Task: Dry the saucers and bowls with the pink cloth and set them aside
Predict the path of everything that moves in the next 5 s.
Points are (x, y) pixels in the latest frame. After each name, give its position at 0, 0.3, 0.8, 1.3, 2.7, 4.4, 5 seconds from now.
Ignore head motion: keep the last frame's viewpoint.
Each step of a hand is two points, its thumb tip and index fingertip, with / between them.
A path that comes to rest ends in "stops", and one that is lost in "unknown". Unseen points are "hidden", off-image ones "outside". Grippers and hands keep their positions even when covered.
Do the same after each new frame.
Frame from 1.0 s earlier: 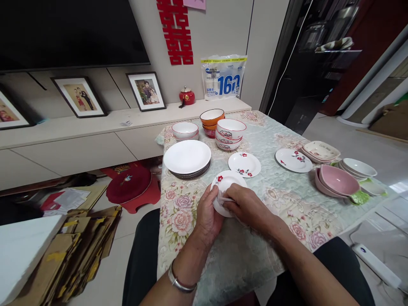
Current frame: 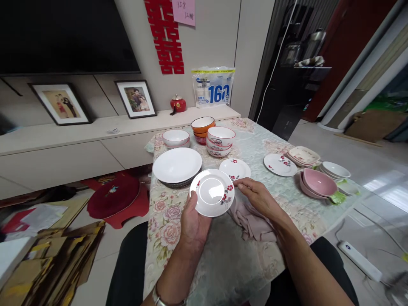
white saucer with red flowers: (212, 192) (213, 189) (223, 186) (228, 180) (279, 165) stops
left hand: (195, 188)/(201, 179) (197, 186)/(202, 177) (215, 190)/(212, 183) (228, 189)/(218, 178) (240, 192)/(235, 188) stops
right hand: (238, 185)/(232, 187) (227, 196)/(226, 200) (236, 185)/(237, 190) (237, 187)/(235, 190) (281, 171)/(279, 172) (280, 173)/(278, 172) (256, 174)/(257, 173)

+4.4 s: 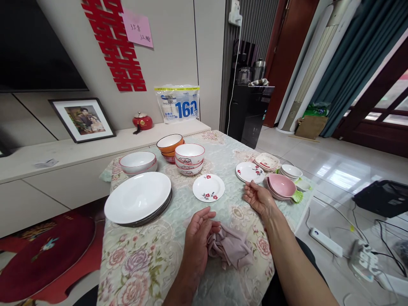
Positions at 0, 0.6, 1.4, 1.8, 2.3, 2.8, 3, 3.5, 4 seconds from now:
white saucer with red flowers: (208, 188) (208, 188) (196, 197) (187, 204) (184, 203) (190, 211) (192, 212) (187, 212) (184, 214)
pink cloth: (230, 246) (230, 246) (230, 246) (230, 246) (226, 254) (222, 224) (216, 231) (222, 230) (225, 228)
left hand: (213, 217)/(210, 210) (211, 217)/(208, 210) (203, 213)/(202, 205) (198, 211)/(189, 197) (194, 210)/(184, 197) (209, 218)/(199, 197) (213, 221)/(203, 197) (213, 217)/(203, 198) (209, 225)/(199, 198)
right hand: (250, 182)/(248, 183) (228, 189)/(230, 187) unknown

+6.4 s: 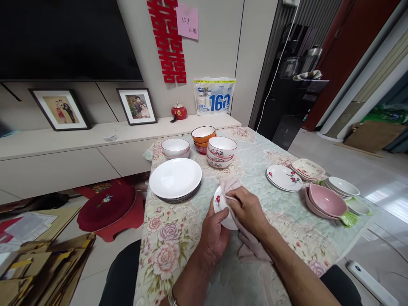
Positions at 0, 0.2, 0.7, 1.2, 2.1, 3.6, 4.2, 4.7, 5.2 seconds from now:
white saucer with red flowers: (227, 207) (228, 209) (227, 203) (228, 205) (220, 198) (236, 216) (221, 204) (230, 214) (222, 201)
pink cloth: (247, 233) (243, 232) (243, 232) (251, 228) (245, 238) (253, 224) (254, 231) (251, 226) (251, 227)
left hand: (231, 208)/(223, 190) (221, 198)/(227, 191) (212, 196)/(227, 189) (213, 195)/(226, 190) (209, 195)/(215, 188) (236, 209)/(233, 202) (218, 199)/(213, 191) (230, 204)/(226, 197) (223, 201)/(216, 191)
right hand: (232, 199)/(228, 197) (228, 205)/(220, 202) (229, 209)/(226, 209) (243, 197)/(236, 197) (232, 220)/(228, 222) (243, 190)/(249, 197) (238, 199)/(235, 205) (240, 192)/(240, 199) (238, 195)/(237, 202)

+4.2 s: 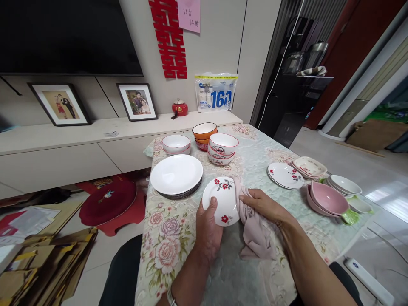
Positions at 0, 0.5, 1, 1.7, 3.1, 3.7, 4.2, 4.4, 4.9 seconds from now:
white saucer with red flowers: (222, 201) (231, 210) (223, 197) (225, 200) (230, 201) (230, 202) (229, 202) (230, 201) (232, 216)
pink cloth: (255, 228) (252, 223) (252, 223) (254, 221) (249, 234) (248, 228) (248, 226) (251, 224) (249, 230)
left hand: (219, 196)/(213, 187) (231, 200)/(227, 193) (224, 197)/(217, 188) (221, 196)/(218, 189) (211, 192)/(230, 187) (218, 194)/(227, 187) (219, 195)/(223, 189) (221, 196)/(223, 191) (240, 211)/(235, 197)
right hand: (239, 196)/(236, 202) (241, 189)/(241, 195) (239, 191)/(238, 199) (248, 182)/(252, 192) (232, 207)/(223, 207) (243, 189)/(240, 187) (244, 188)/(241, 186) (244, 188)/(243, 187) (238, 193)/(232, 192)

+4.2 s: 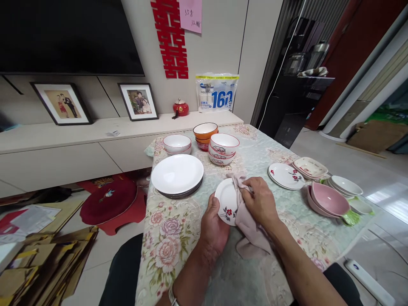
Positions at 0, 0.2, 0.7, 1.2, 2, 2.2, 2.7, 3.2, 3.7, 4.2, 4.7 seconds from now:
white saucer with red flowers: (229, 201) (231, 201) (233, 216) (230, 209) (225, 200) (228, 206) (227, 201) (226, 199) (226, 199) (232, 212) (227, 198)
pink cloth: (249, 226) (251, 224) (249, 230) (246, 230) (249, 232) (247, 228) (249, 230) (255, 226) (255, 232) (247, 227) (256, 222)
left hand: (219, 194)/(224, 188) (222, 195)/(223, 191) (240, 210)/(236, 197) (233, 202)/(227, 189) (219, 194)/(217, 187) (224, 196)/(225, 188) (212, 192)/(225, 184) (209, 192)/(221, 185) (209, 192)/(222, 186) (221, 195)/(231, 192) (208, 193)/(219, 186)
right hand: (245, 188)/(242, 186) (244, 188)/(243, 187) (238, 193)/(233, 192) (235, 194)/(230, 194) (239, 203)/(239, 208) (233, 197)/(230, 192) (237, 199)/(232, 196) (247, 199)/(243, 198) (241, 212)/(238, 212) (237, 195)/(232, 194) (246, 185)/(249, 194)

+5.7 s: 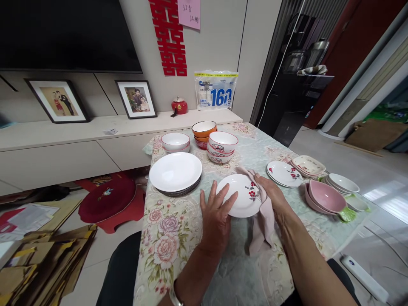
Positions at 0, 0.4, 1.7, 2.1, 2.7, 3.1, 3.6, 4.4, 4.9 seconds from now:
white saucer with red flowers: (240, 196) (227, 190) (231, 205) (233, 212) (231, 204) (236, 221) (232, 206) (234, 210) (231, 205)
pink cloth: (263, 218) (255, 210) (256, 232) (256, 235) (261, 238) (260, 244) (262, 238) (262, 242) (264, 241)
left hand: (234, 209)/(237, 196) (225, 196)/(226, 191) (232, 203)/(225, 191) (238, 213)/(231, 191) (236, 205)/(230, 190) (240, 217)/(237, 199) (237, 207)/(229, 191) (238, 215)/(233, 196) (228, 197)/(227, 189)
right hand: (253, 175)/(249, 183) (254, 174)/(252, 178) (240, 190)/(237, 192) (235, 192)/(228, 189) (242, 188)/(238, 191) (227, 200)/(221, 201) (240, 189)/(236, 191) (235, 204)/(231, 207) (243, 190)/(240, 192)

